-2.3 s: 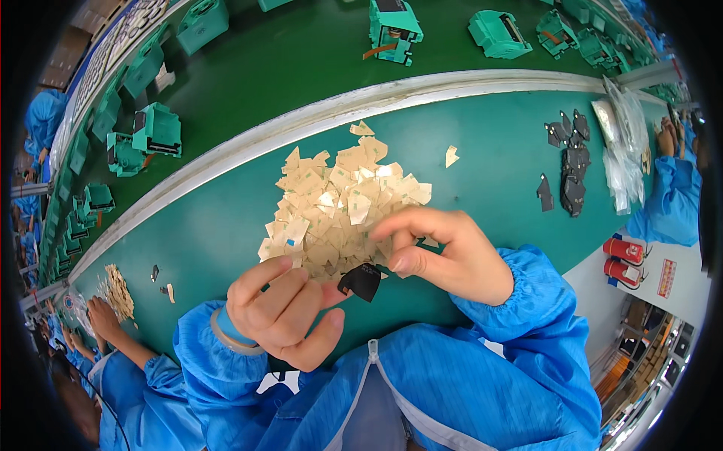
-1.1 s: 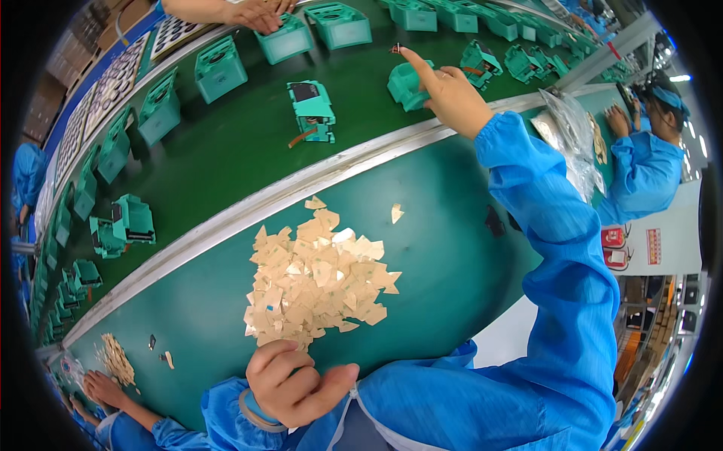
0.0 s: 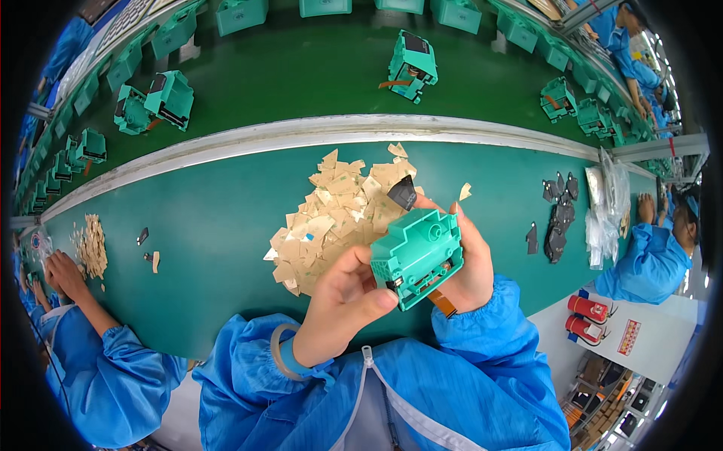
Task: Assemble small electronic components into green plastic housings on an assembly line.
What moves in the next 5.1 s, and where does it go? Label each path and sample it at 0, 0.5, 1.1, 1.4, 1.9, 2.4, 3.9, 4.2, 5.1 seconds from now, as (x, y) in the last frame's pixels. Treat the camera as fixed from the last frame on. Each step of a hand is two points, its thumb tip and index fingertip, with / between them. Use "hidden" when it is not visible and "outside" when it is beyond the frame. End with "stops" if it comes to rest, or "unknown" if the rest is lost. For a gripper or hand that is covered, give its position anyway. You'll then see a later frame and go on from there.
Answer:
black adhesive flex film: (402, 193) (400, 198) (407, 188) (407, 186) (413, 185) (418, 184) (466, 234) (437, 253) (423, 266)
green plastic housing: (417, 256) (415, 259) (417, 251) (418, 250) (414, 248) (409, 241) (395, 302) (397, 297) (390, 297)
left hand: (393, 296)/(393, 259) (388, 280)/(394, 265) (388, 289)/(395, 248) (387, 290)/(389, 234) (390, 299)/(374, 221) (391, 298)/(358, 200) (396, 295)/(397, 259) (396, 289)/(396, 254) (398, 286)/(398, 256)
right hand: (459, 205)/(414, 197) (453, 210)/(409, 201) (459, 204)/(410, 196) (460, 202)/(411, 192) (466, 205)/(418, 191) (462, 208)/(417, 193) (453, 245)/(468, 232) (430, 262)/(452, 252) (417, 277)/(437, 268)

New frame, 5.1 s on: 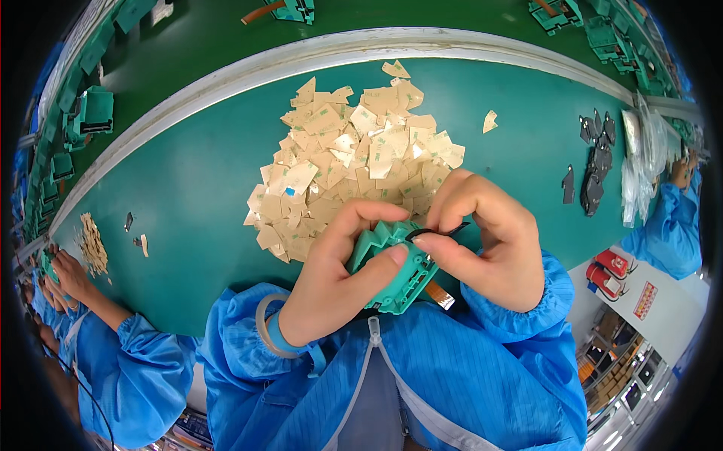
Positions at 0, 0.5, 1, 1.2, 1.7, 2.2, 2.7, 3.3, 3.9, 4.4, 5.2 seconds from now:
black adhesive flex film: (434, 231) (428, 228) (417, 225) (416, 226) (411, 221) (442, 218) (445, 231) (466, 266) (462, 263) (458, 265) (448, 270)
green plastic housing: (393, 267) (394, 261) (390, 253) (392, 253) (390, 250) (399, 254) (402, 256) (403, 270) (397, 272) stops
left hand: (402, 255)/(401, 215) (408, 246)/(405, 207) (407, 240)/(403, 205) (408, 239)/(404, 205) (405, 239)/(405, 208) (403, 246)/(403, 212) (407, 262)/(395, 218) (406, 312)/(393, 261) (400, 317)/(387, 258) (400, 316)/(388, 258) (403, 320)/(393, 265)
right hand: (425, 244)/(452, 235) (422, 237)/(450, 229) (421, 238)/(447, 230) (422, 234)/(445, 231) (418, 240)/(434, 230) (424, 234)/(445, 216) (429, 253)/(445, 234) (432, 296)/(452, 274) (436, 287)/(452, 265) (431, 285)/(449, 265) (431, 285)/(442, 268)

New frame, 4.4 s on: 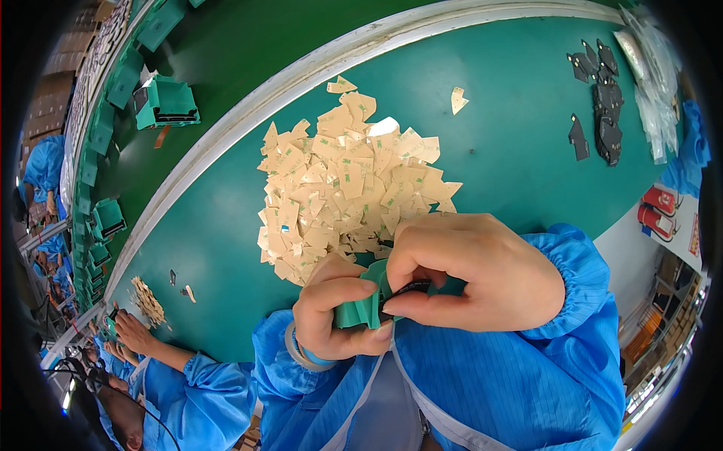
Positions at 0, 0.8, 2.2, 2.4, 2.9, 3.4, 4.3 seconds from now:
black adhesive flex film: (407, 290) (397, 296) (373, 315) (387, 311) (159, 102) (179, 53) (144, 93)
green plastic housing: (371, 297) (370, 300) (376, 307) (388, 303) (198, 106) (198, 49) (164, 88)
black adhesive flex film: (578, 138) (578, 138) (578, 138) (578, 138) (578, 138) (578, 138) (390, 238)
left hand: (400, 328)/(366, 281) (404, 331)/(369, 288) (395, 338)/(342, 304) (397, 321)/(360, 290) (175, 153)/(168, 128) (212, 80)/(192, 58) (381, 264)/(386, 250)
right hand: (408, 302)/(418, 282) (407, 302)/(414, 285) (390, 331)/(356, 268) (399, 247)/(381, 248) (599, 138)/(603, 126) (585, 161)/(599, 150) (417, 253)/(397, 241)

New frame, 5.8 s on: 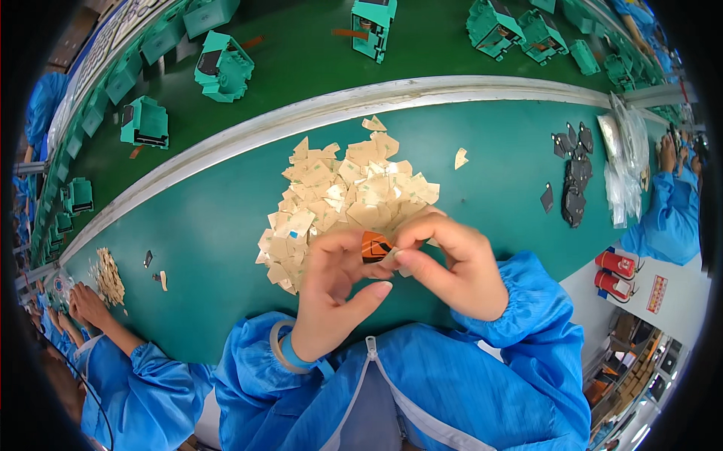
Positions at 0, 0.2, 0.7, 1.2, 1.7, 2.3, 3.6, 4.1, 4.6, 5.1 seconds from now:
black adhesive flex film: (376, 247) (390, 265) (388, 266) (390, 268) (396, 263) (380, 263) hidden hidden (476, 133) (446, 150)
green plastic housing: (584, 56) (584, 56) (584, 56) (584, 56) (584, 56) (584, 56) (584, 56) (570, 61) (517, 224) (468, 232)
beige backing paper: (391, 259) (394, 260) (383, 248) (386, 253) (393, 252) (416, 220) hidden hidden hidden hidden
left hand: (382, 279)/(374, 246) (378, 279)/(379, 252) (375, 273)/(379, 262) (381, 270)/(384, 261) (387, 269)/(391, 258) (375, 273)/(362, 250) (341, 262)/(340, 251) (342, 244)/(331, 207) (432, 267)/(426, 207) (433, 253)/(423, 220)
right hand: (402, 266)/(396, 253) (411, 257)/(403, 249) (395, 279)/(396, 260) (404, 273)/(402, 255) (410, 264)/(409, 253) (436, 220)/(440, 219) (579, 77)/(609, 40) (582, 65)/(584, 50) (555, 167)/(492, 142) (506, 175)/(457, 152)

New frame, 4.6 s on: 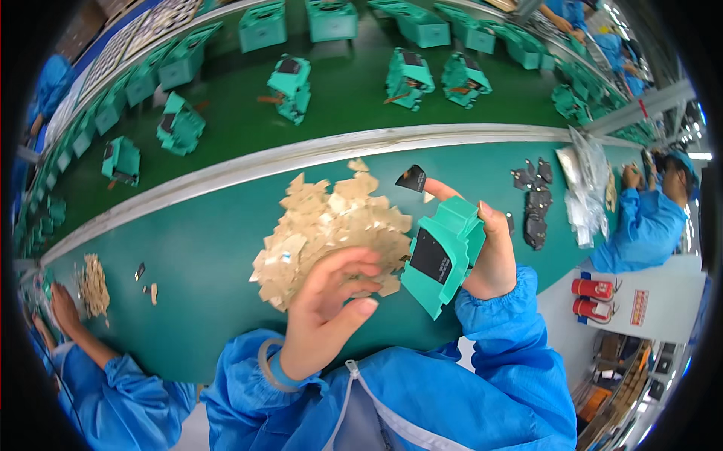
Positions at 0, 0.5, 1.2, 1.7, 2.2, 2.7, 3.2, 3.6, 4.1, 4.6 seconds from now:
black adhesive flex film: (411, 178) (384, 196) (463, 229) (461, 237) (418, 284) (446, 188) (422, 187) (405, 187) (465, 108) (495, 67)
green plastic housing: (443, 256) (398, 266) (393, 252) (386, 245) (376, 248) (375, 251) (380, 254) (396, 256) (520, 102) (497, 86)
left hand: (370, 299)/(362, 247) (371, 287)/(363, 258) (354, 272)/(351, 224) (344, 266)/(341, 220) (406, 299)/(338, 212) (391, 295)/(333, 224) (393, 298)/(333, 227) (402, 311)/(336, 218) (401, 295)/(396, 255) (401, 282)/(409, 275)
right hand: (486, 201)/(428, 185) (436, 214)/(396, 197) (396, 308)/(490, 217) (389, 295)/(486, 229) (399, 305)/(410, 248) (399, 302)/(461, 193) unknown

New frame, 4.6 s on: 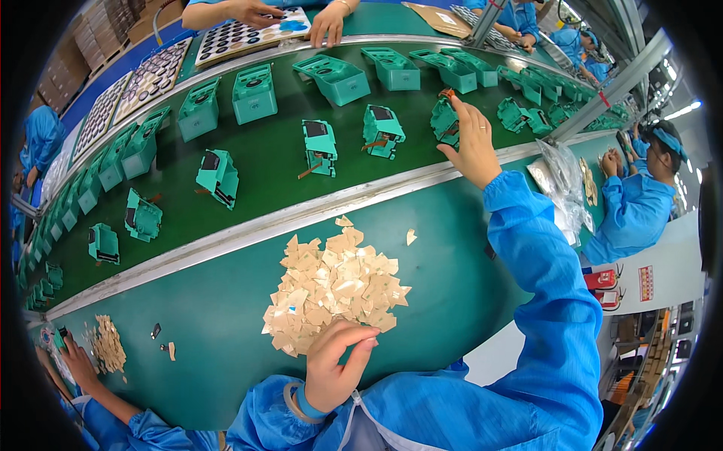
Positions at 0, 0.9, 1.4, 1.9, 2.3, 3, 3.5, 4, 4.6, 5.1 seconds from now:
black adhesive flex film: (448, 95) (341, 230) (343, 235) (359, 228) (374, 217) (343, 145) (326, 107) (336, 212) (376, 185) (377, 189)
green plastic housing: (448, 120) (422, 144) stops
green plastic housing: (383, 131) (381, 272) (352, 300) (361, 292) (380, 307) (372, 130) stops
green plastic housing: (320, 147) (320, 147) (320, 147) (320, 147) (320, 147) (320, 147) (312, 176) (370, 272) (402, 274) (404, 276)
left hand: (368, 339)/(375, 333) (369, 334)/(308, 264) (371, 342)/(303, 259) (389, 345)/(327, 259) (364, 362)/(354, 295) (344, 289)/(339, 260) (306, 281)/(256, 247) (361, 307)/(325, 234) (399, 322)/(373, 251) (404, 328)/(374, 251)
right hand: (445, 145)/(455, 97) (408, 242)/(362, 231) (389, 281)/(358, 238) (396, 281)/(372, 231) (412, 300)/(384, 219) (358, 137)/(390, 76) (327, 158)/(337, 115) (388, 230)/(352, 216) (418, 246)/(390, 184) (427, 255)/(390, 187)

